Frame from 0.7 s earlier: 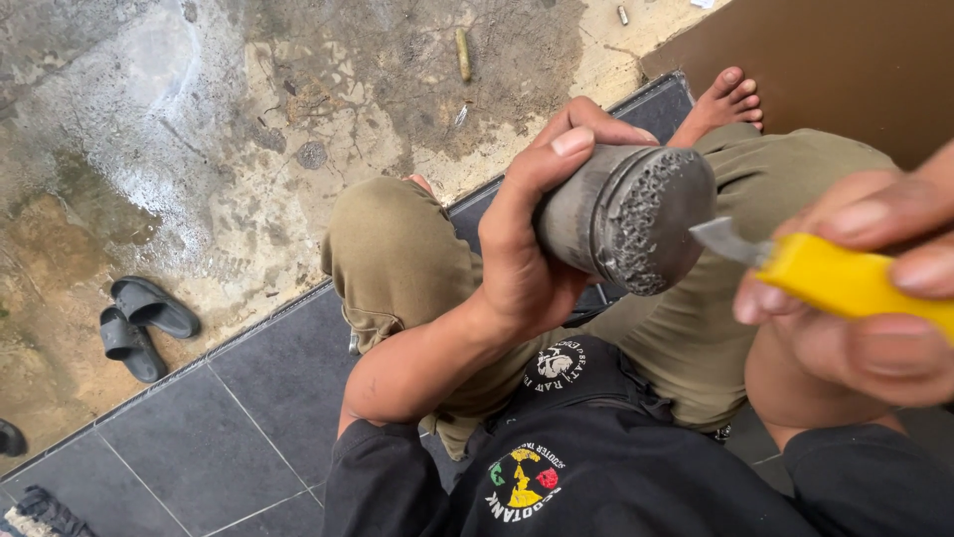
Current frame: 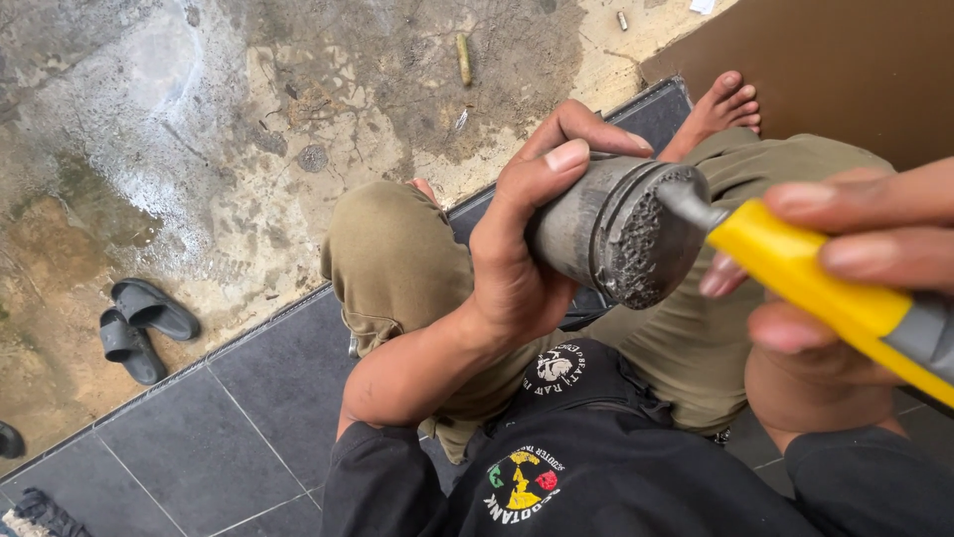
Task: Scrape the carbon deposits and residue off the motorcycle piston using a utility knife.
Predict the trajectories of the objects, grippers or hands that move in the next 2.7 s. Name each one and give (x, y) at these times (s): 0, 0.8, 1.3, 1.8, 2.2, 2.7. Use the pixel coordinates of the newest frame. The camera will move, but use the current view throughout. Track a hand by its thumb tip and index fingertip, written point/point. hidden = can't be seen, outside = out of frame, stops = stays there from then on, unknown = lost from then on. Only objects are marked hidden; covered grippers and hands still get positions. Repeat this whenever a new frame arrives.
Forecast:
yellow and grey utility knife: (827, 291) (783, 387) (761, 420) (812, 372) (799, 384) (788, 353)
left hand: (575, 152)/(627, 160) (561, 166)/(611, 160) (558, 169)/(604, 160) (568, 180)/(613, 169) (568, 172)/(613, 162) (570, 168)/(614, 159)
right hand: (757, 336)/(748, 261) (708, 375)/(762, 311) (654, 403)/(717, 378) (709, 357)/(789, 303) (695, 363)/(776, 317) (685, 332)/(758, 281)

